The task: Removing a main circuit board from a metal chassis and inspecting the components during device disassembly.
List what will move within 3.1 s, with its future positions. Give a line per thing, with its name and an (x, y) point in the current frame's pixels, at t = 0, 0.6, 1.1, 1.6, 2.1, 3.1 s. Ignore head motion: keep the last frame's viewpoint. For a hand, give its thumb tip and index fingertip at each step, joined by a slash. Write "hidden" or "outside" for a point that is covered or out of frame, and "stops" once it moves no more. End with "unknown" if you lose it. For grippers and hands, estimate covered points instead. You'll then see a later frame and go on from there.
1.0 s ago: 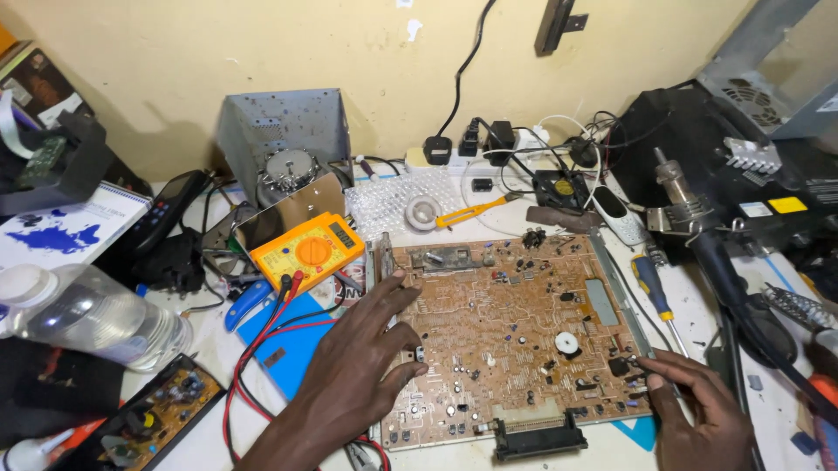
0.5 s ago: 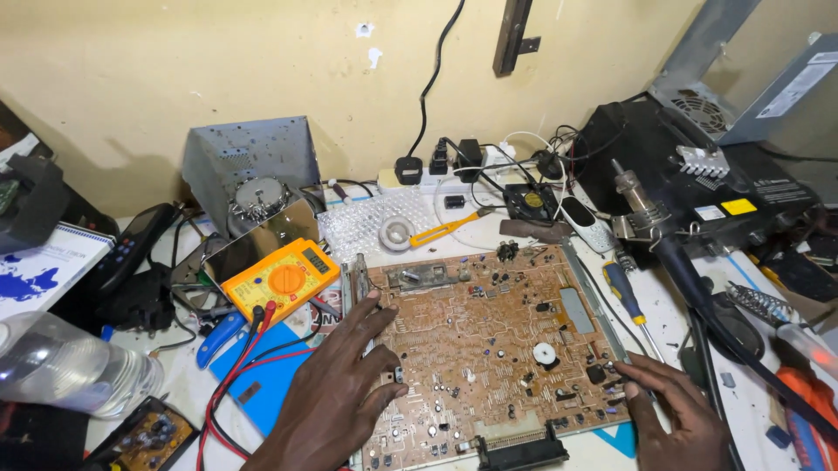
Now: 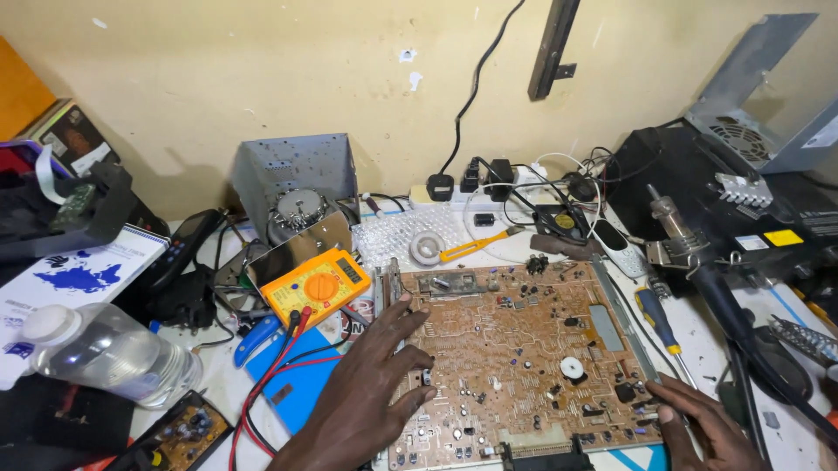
left hand: (432, 391)/(428, 372) (437, 392)/(430, 372) (431, 387)/(425, 368) (434, 383)/(427, 367) (441, 379)/(439, 359) (384, 358)/(392, 319)
right hand: (653, 402)/(642, 379) (659, 406)/(641, 387) (661, 410)/(649, 382) (651, 438)/(653, 393) (659, 430)/(665, 392) (663, 443)/(672, 406)

